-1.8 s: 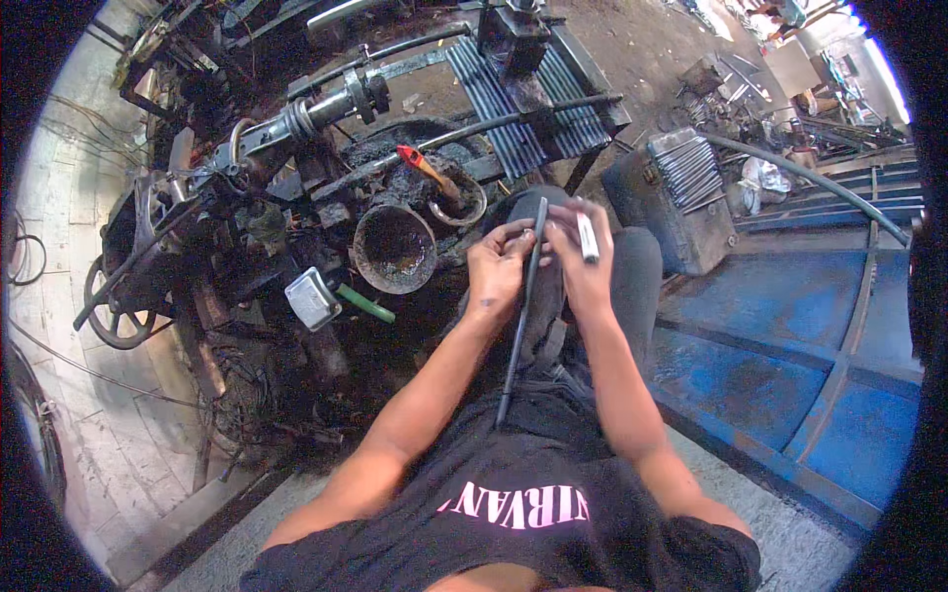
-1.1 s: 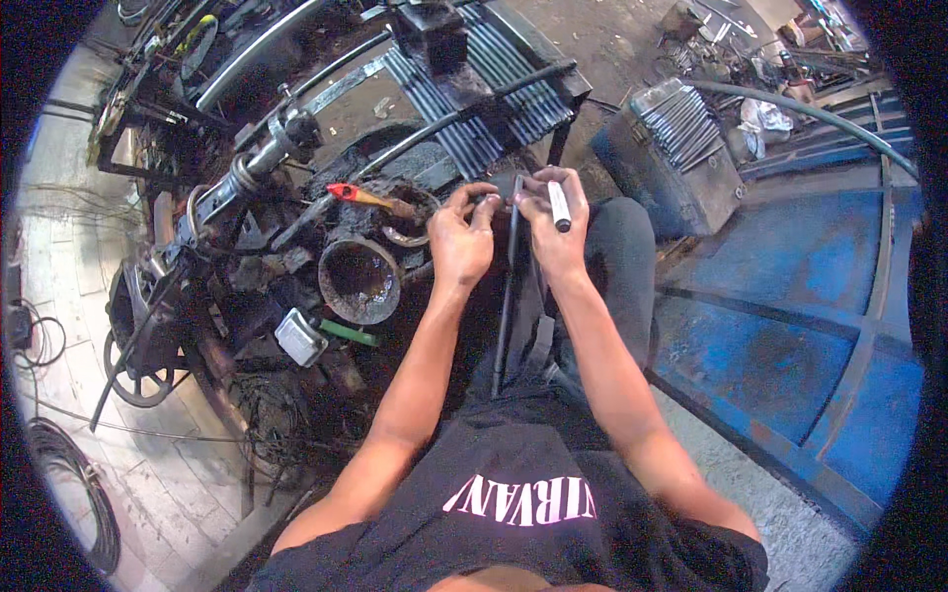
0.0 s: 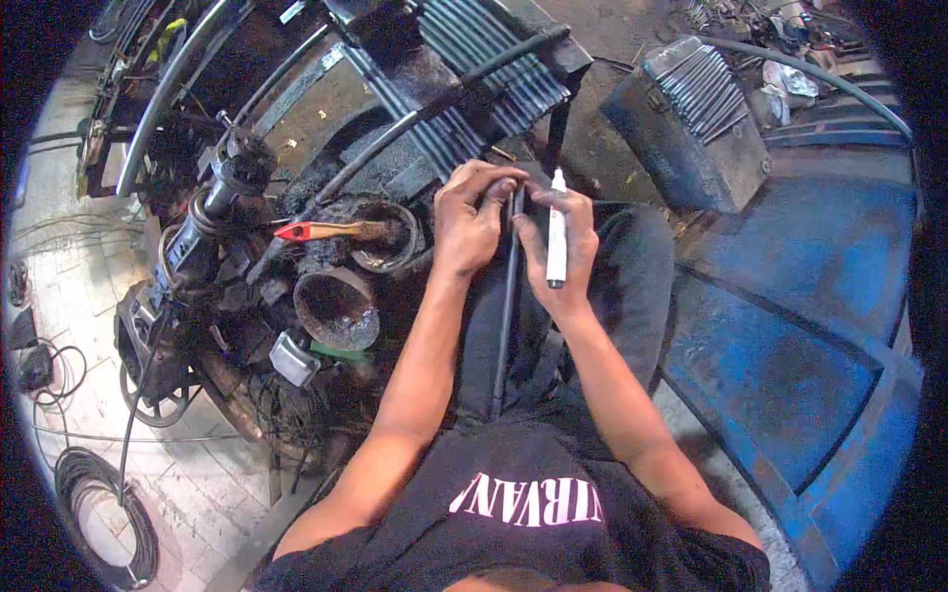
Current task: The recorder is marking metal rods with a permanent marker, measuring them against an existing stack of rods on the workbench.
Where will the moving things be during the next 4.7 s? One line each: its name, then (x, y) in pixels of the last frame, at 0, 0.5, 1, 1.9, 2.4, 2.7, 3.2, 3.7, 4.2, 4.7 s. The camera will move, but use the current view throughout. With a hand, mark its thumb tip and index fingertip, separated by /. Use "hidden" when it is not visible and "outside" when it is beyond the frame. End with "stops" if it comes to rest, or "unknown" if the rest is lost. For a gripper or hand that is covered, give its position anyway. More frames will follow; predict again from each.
white permanent marker: (557, 232) (591, 256) (576, 226) (552, 282) (547, 287) (580, 331) (646, 442) (632, 411) (611, 434) (600, 453)
dark metal rod: (507, 299) (504, 302) (506, 305) (509, 308) (523, 312) (549, 319) (581, 432) (537, 407) (531, 434) (521, 445)
left hand: (509, 183)/(518, 173) (505, 179)/(514, 172) (499, 179)/(511, 173) (445, 191)/(444, 180) (407, 224)/(401, 213) (401, 231)/(396, 222) (605, 294)/(619, 225) (469, 276)/(494, 224) (462, 331)/(462, 251) (449, 333)/(444, 264)
right hand: (521, 219)/(540, 197) (583, 230)/(558, 217) (542, 204)/(549, 224) (529, 267)/(544, 243) (523, 279)/(554, 246) (554, 300)/(587, 287) (569, 405)/(666, 402) (590, 392)/(601, 354) (556, 408)/(570, 389) (547, 425)/(560, 415)

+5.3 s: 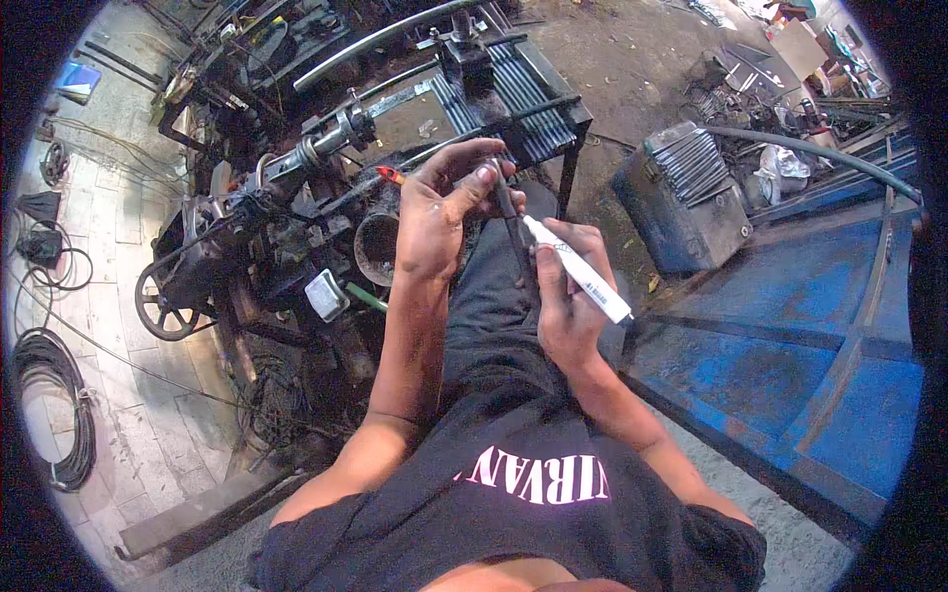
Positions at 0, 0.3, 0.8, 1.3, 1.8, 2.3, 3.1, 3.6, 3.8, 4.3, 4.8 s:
white permanent marker: (578, 269) (576, 266) (566, 277) (567, 271) (572, 274) (569, 294) (585, 261) (587, 237) (579, 203) (595, 212) (613, 243)
dark metal rod: (524, 263) (523, 264) (519, 276) (518, 270) (515, 272) (520, 287) (523, 290) (562, 236) (565, 204) (569, 194) (565, 189)
left hand: (492, 167)/(496, 148) (489, 166)/(497, 151) (491, 165)/(493, 152) (484, 165)/(492, 144) (479, 166)/(490, 146) (481, 176)/(478, 164) (483, 171)/(480, 165) (546, 220)/(547, 219) (557, 188)/(563, 191) (557, 173)/(568, 178) (538, 163)/(546, 165)
right hand: (545, 248)/(551, 226) (542, 246)/(546, 226) (526, 259)/(533, 233) (529, 256)/(535, 236) (539, 255)/(538, 233) (530, 275)/(543, 244) (560, 245)/(552, 221) (570, 227)/(573, 205) (570, 198)/(572, 175) (583, 204)/(591, 181) (597, 238)/(604, 217)

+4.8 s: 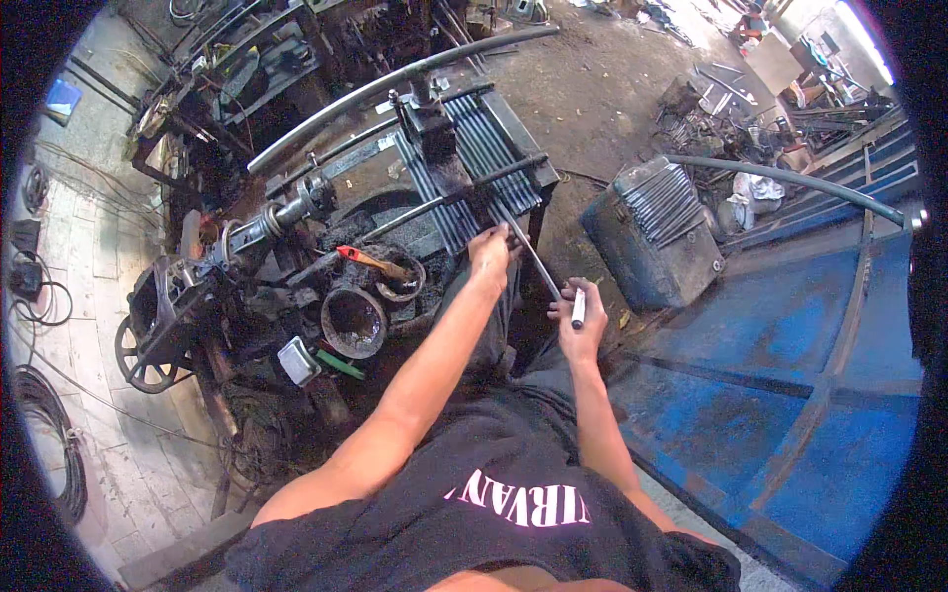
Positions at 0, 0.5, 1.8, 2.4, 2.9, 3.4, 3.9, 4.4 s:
white permanent marker: (578, 308) (557, 279) (531, 229) (544, 280) (546, 277) (532, 278) (542, 286) (524, 282)
dark metal rod: (530, 252) (508, 225) (489, 184) hidden hidden hidden hidden hidden
dark metal rod: hidden hidden hidden (429, 189) (473, 285) (496, 320) stops
left hand: (504, 223)/(512, 225) (502, 231)/(503, 217) (477, 220)/(466, 208) (445, 219)/(440, 222) (490, 313)/(486, 328) (442, 314)/(429, 304) (424, 283)/(416, 276) (418, 277)/(412, 275)
right hand: (562, 303)/(570, 281) (542, 276)/(551, 257) (515, 224)/(536, 214) (529, 275)/(536, 264) (525, 271)/(530, 258) (504, 268)/(504, 252) (511, 273)/(515, 256) (486, 277)/(491, 261)

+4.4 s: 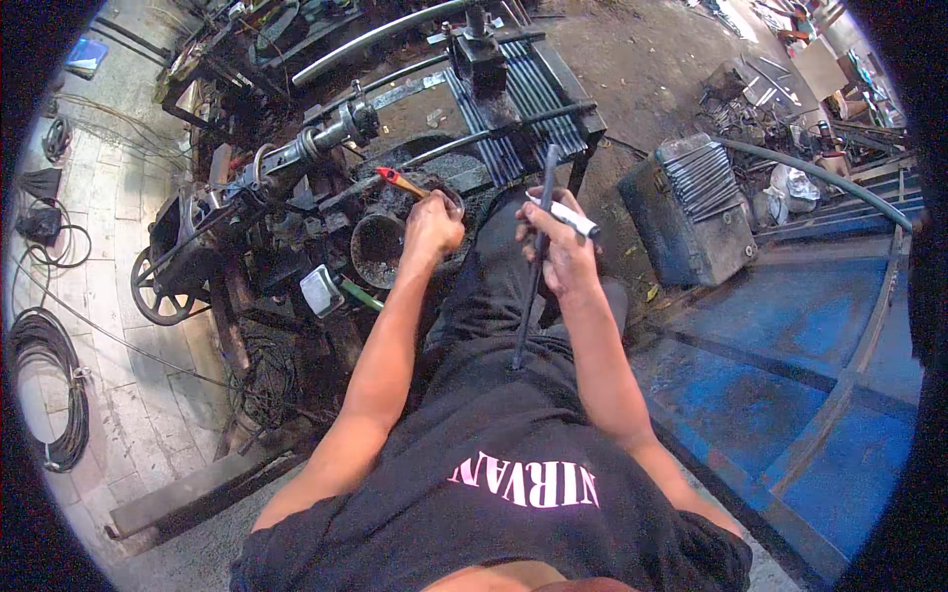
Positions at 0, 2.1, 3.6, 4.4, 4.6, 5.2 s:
white permanent marker: (567, 218) (550, 242) (580, 241) (583, 240) (588, 231) (580, 236)
dark metal rod: (536, 258) (521, 253) stops
left hand: (454, 211)/(448, 210) (506, 145)/(516, 141) (518, 151)/(527, 146) (516, 152)/(525, 147) (486, 149)/(490, 138) (464, 174)/(460, 169)
right hand: (530, 207)/(534, 193) (520, 221)/(520, 202) (548, 217)/(552, 211) (555, 218)/(557, 212) (566, 211)/(564, 205) (561, 218)/(553, 209)

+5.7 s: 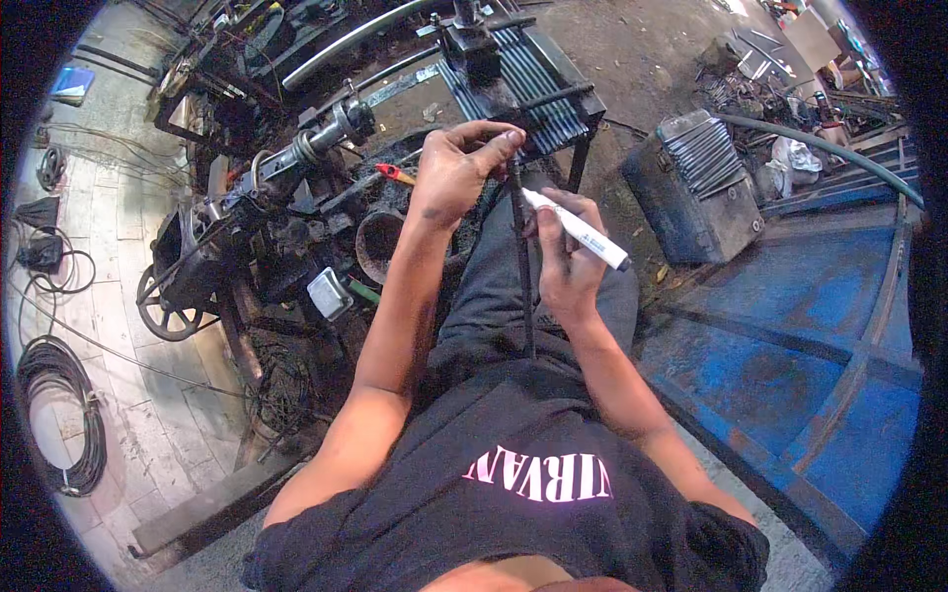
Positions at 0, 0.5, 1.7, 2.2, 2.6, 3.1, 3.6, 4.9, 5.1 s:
white permanent marker: (576, 229) (573, 229) (580, 227) (570, 233) (574, 230) (568, 232) (573, 246) (649, 242) (657, 245)
left hand: (520, 138)/(517, 137) (510, 138)/(507, 136) (498, 141)/(509, 131) (497, 142)/(504, 134) (491, 142)/(502, 137) (492, 143)/(502, 137) (486, 142)/(488, 141) (495, 228)/(490, 223) (527, 204)/(527, 199)
right hand: (542, 211)/(544, 198) (540, 212)/(541, 201) (545, 213)/(548, 197) (538, 217)/(540, 202) (541, 213)/(543, 199) (536, 214)/(540, 203) (547, 232)/(545, 215) (642, 224)/(645, 215) (650, 226)/(651, 217)

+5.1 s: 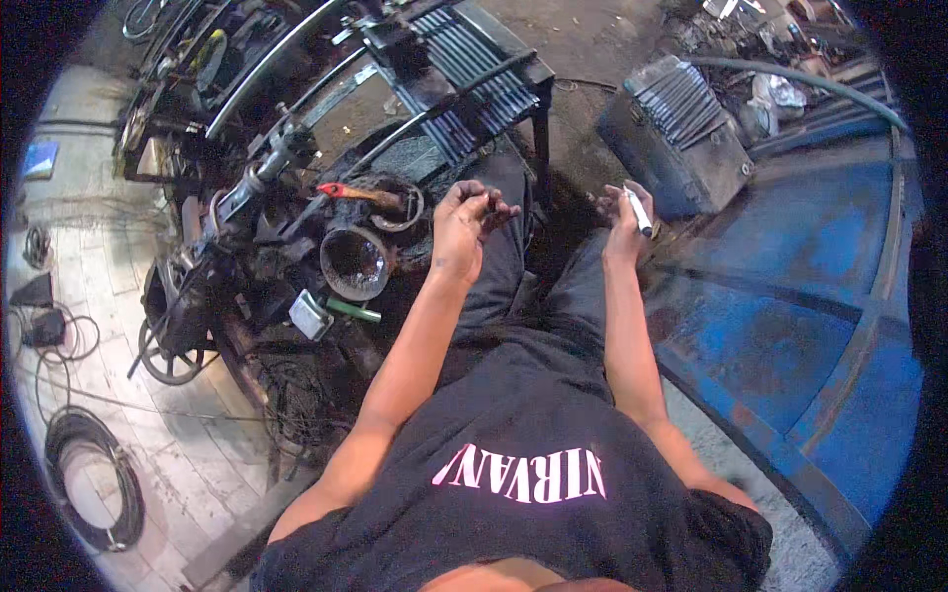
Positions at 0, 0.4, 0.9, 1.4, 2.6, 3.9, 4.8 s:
white permanent marker: (638, 212) (621, 190) (531, 238) hidden (674, 184) (563, 264) (606, 292)
dark metal rod: hidden hidden hidden hidden (619, 189) (521, 272) (562, 286)
short metal pin: hidden hidden hidden hidden hidden (545, 193) (540, 225)
left hand: (484, 195)/(483, 191) (549, 163)/(552, 158) (564, 167)/(562, 169) (580, 172)/(580, 172) (534, 190)/(543, 176) (545, 181)/(558, 163) (545, 208)/(559, 194)
right hand: (628, 192)/(628, 183) (609, 185)/(602, 181) (530, 246)/(535, 242) (539, 244)/(538, 235) (627, 169)/(629, 169) (524, 266)/(523, 246) (562, 285)/(573, 246)

